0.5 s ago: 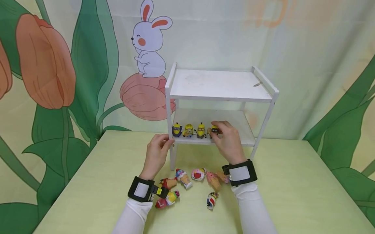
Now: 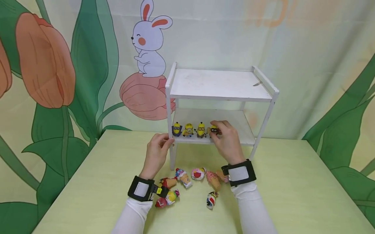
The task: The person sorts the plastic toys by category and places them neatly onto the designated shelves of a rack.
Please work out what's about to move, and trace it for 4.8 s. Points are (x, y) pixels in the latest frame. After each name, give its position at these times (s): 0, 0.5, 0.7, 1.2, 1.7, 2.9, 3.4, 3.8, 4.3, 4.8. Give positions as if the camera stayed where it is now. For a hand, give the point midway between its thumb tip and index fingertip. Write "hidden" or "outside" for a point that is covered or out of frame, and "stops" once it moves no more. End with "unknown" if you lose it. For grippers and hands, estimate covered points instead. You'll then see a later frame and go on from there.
minion with crown: (212, 200) (212, 200) (212, 200) (212, 200) (212, 200) (212, 200) (212, 200) (211, 201) (212, 193) (216, 186)
right hand: (204, 127) (203, 126) (204, 127) (206, 126) (213, 129) (205, 173) (201, 183) (201, 188) (202, 183) (204, 176)

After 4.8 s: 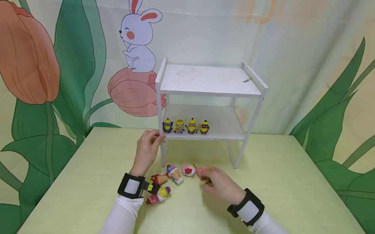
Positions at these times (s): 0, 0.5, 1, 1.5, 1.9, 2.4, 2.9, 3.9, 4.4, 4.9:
minion with crown: (207, 181) (212, 171) (221, 140) (223, 126) (221, 125) (219, 126) stops
right hand: (195, 172) (199, 161) (211, 136) (215, 121) (213, 120) (210, 122) stops

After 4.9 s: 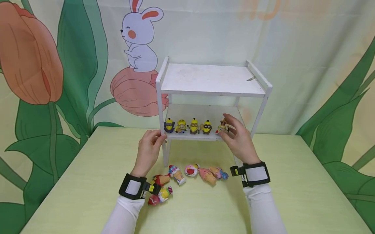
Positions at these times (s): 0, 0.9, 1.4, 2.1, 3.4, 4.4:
right hand: (213, 123) (217, 123) (217, 129) (208, 148) (212, 167) (215, 164)

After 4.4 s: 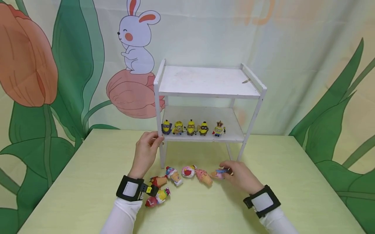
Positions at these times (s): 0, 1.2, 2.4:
blue Stitch ice cream cone toy: (221, 174) (232, 121) (171, 76)
right hand: (212, 165) (220, 114) (166, 71)

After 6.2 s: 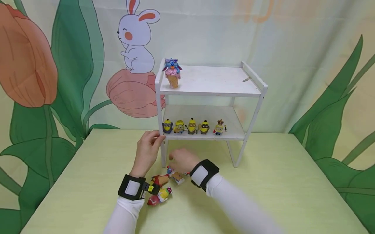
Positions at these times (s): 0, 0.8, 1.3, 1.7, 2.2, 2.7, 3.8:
ice cream cone toy with blue face and red hat: (176, 176) (176, 178) (178, 179) (177, 173) (181, 160) (189, 140) (194, 73)
right hand: (167, 157) (167, 164) (169, 165) (170, 161) (174, 153) (178, 134) (185, 69)

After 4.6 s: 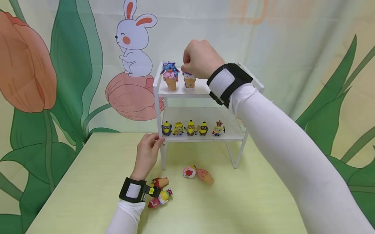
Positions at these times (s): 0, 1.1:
right hand: (181, 74) (175, 60)

